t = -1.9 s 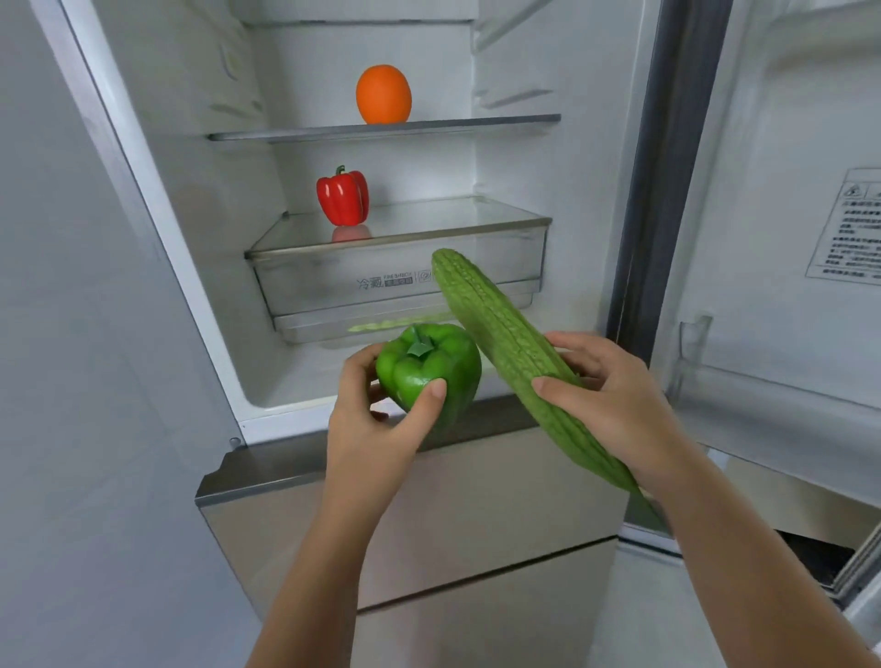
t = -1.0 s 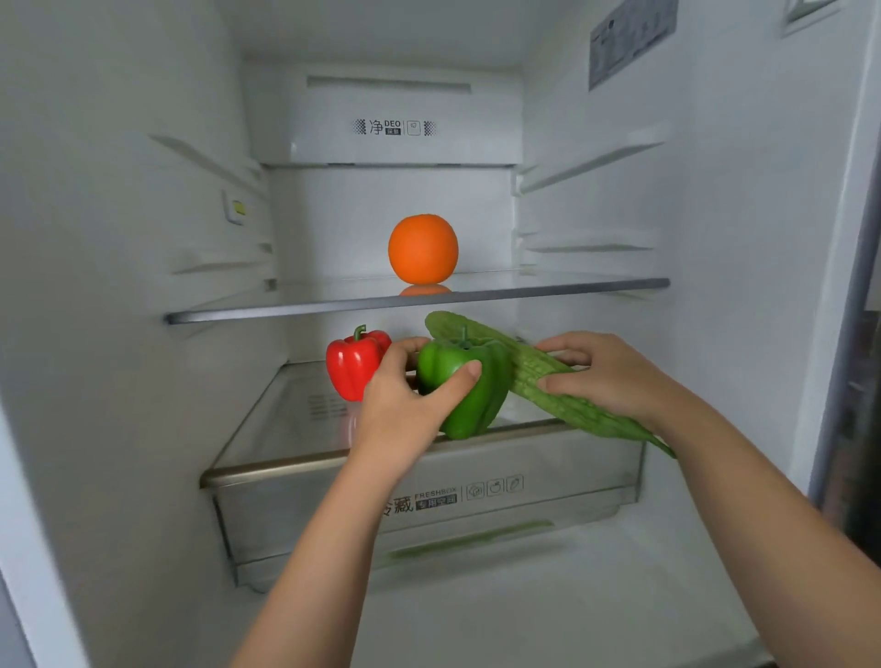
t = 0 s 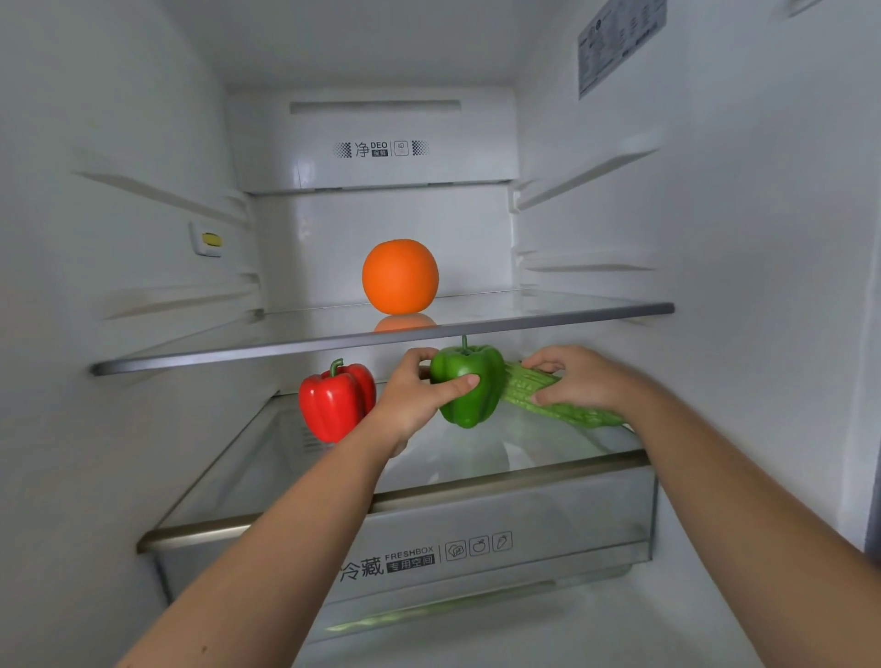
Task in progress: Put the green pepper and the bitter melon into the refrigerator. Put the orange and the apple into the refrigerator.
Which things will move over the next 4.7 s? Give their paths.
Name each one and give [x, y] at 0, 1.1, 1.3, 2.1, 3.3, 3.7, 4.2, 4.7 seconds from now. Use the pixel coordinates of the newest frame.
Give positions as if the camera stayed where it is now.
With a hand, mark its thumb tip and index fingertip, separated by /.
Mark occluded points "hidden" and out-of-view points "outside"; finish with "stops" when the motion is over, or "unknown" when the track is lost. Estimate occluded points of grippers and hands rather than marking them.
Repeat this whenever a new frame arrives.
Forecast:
left hand: [475, 375]/[448, 352] [469, 389]/[421, 347] [449, 403]/[417, 360] outside/[303, 636] unknown
right hand: [533, 401]/[518, 365] [510, 378]/[506, 349] [498, 390]/[494, 362] [411, 667]/[409, 613] unknown

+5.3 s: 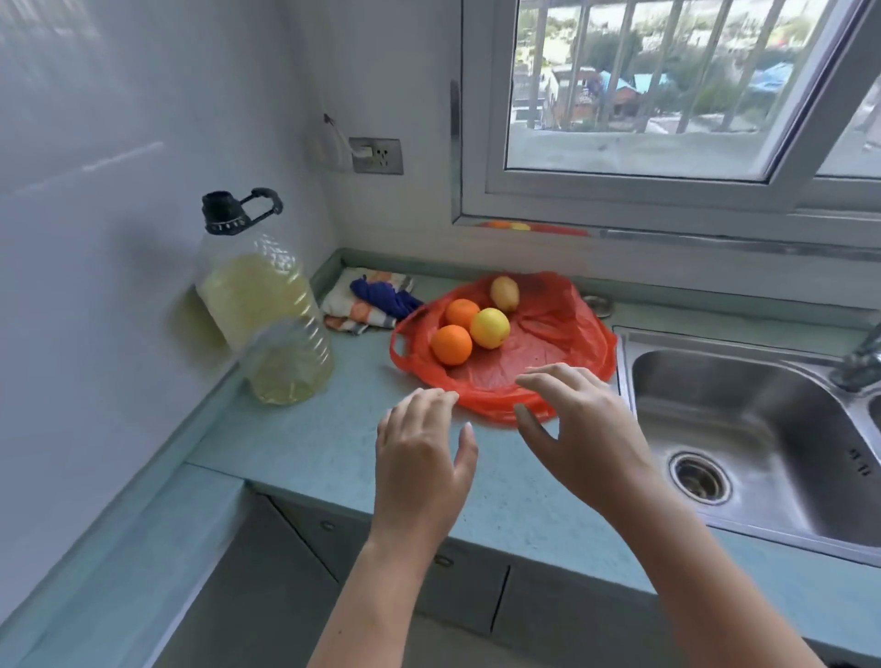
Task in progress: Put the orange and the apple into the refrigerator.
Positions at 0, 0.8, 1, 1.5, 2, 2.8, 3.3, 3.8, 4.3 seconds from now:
orange: [452, 344] [452, 344] [452, 344] [453, 344] [461, 339] [536, 322] [765, 548] hidden hidden
yellow apple: [489, 328] [489, 328] [489, 328] [487, 331] [508, 327] [637, 352] outside hidden hidden
left hand: [466, 425]/[452, 399] [461, 328]/[449, 320] [471, 332]/[456, 309] [469, 347]/[454, 313] [477, 342]/[456, 311] [537, 337]/[545, 295] [762, 603]/[808, 507] unknown
right hand: [521, 405]/[519, 384] [495, 310]/[498, 301] [492, 312]/[497, 304] [478, 325]/[493, 309] [497, 330]/[516, 309] [595, 346]/[686, 341] outside unknown

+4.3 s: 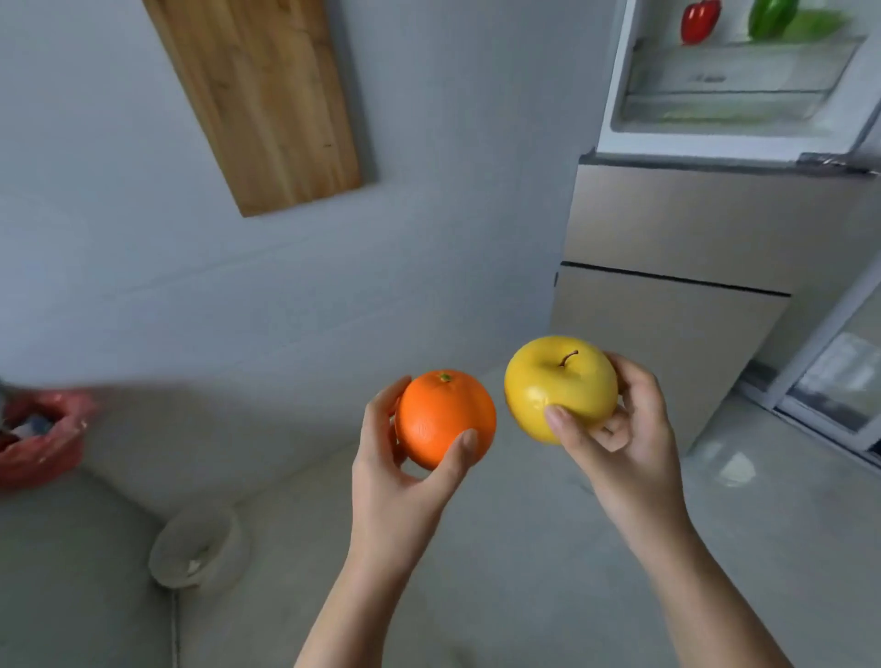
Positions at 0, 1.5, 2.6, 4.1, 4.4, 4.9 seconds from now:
orange: [446, 419] [680, 99] outside outside stops
yellow apple: [560, 388] [740, 100] outside outside stops
left hand: [474, 446]/[422, 379] [690, 103]/[674, 84] outside outside outside outside
right hand: [541, 423]/[585, 356] [733, 103]/[762, 88] outside outside outside outside

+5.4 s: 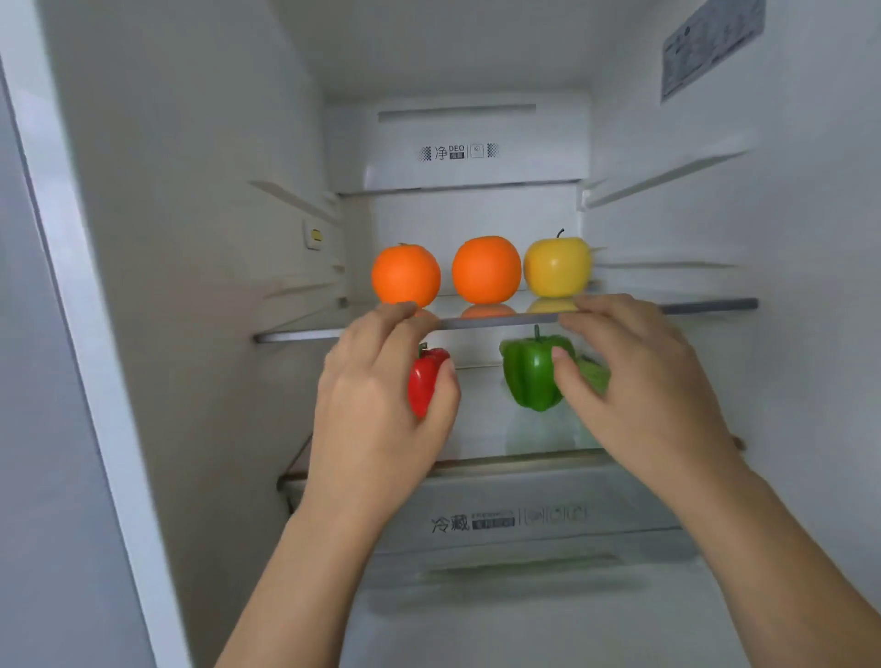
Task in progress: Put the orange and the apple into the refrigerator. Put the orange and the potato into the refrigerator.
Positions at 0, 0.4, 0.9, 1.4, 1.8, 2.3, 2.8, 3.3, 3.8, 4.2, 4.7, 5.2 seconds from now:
left hand: [443, 361]/[436, 323] [402, 558]/[394, 513] outside unknown
right hand: [561, 343]/[561, 323] [500, 545]/[506, 495] outside unknown

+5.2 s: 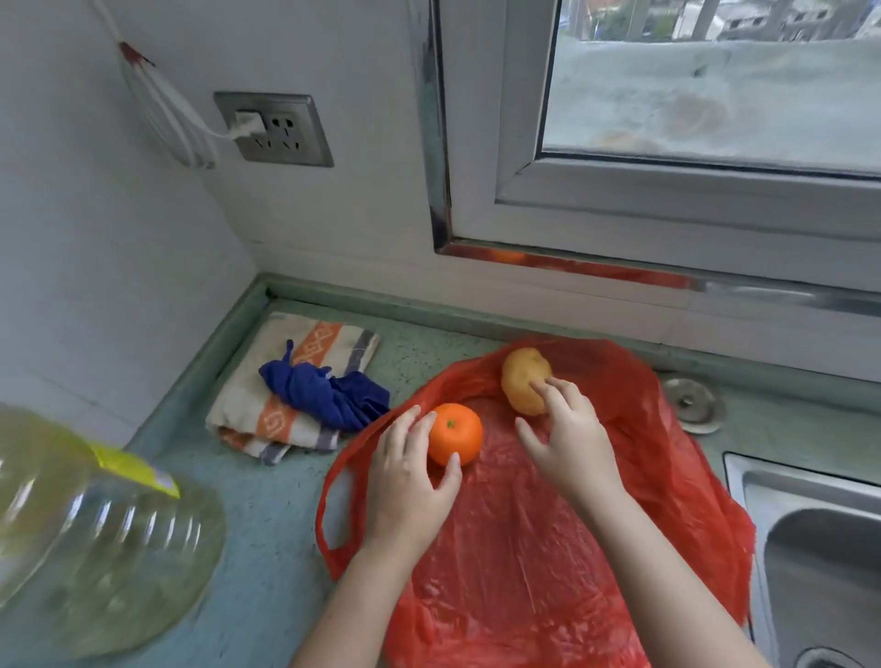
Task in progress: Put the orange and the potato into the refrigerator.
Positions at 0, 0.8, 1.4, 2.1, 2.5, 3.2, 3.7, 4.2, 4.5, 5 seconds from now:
orange: [453, 434] [456, 433] [468, 460] [503, 602] outside hidden hidden hidden hidden hidden
potato: [526, 380] [527, 378] [567, 435] outside outside hidden hidden hidden hidden hidden
left hand: [456, 452]/[431, 416] [481, 447]/[448, 396] [498, 479]/[461, 415] [547, 663]/[531, 529] outside unknown
right hand: [519, 423]/[535, 384] [510, 399]/[535, 355] [542, 457]/[581, 397] outside/[756, 605] outside unknown

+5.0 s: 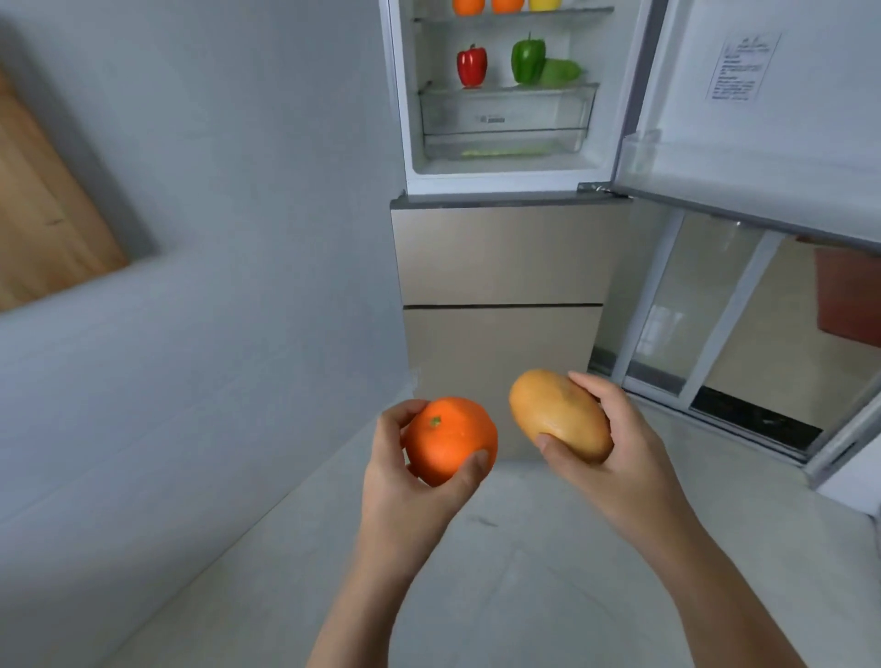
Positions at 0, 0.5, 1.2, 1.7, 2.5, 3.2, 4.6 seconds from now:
orange: [450, 442] [511, 251] [458, 136] [465, 83] [500, 60] [500, 69] [501, 69]
potato: [560, 416] [583, 249] [516, 133] [525, 52] outside outside outside
left hand: [487, 460]/[438, 407] [536, 260]/[502, 230] [469, 142]/[453, 122] [476, 86]/[459, 65] [511, 60]/[500, 41] [510, 73]/[502, 50] [509, 72]/[502, 49]
right hand: [537, 439]/[559, 373] [570, 264]/[584, 228] [502, 144]/[519, 115] [513, 61]/[531, 33] outside outside [558, 2]/outside

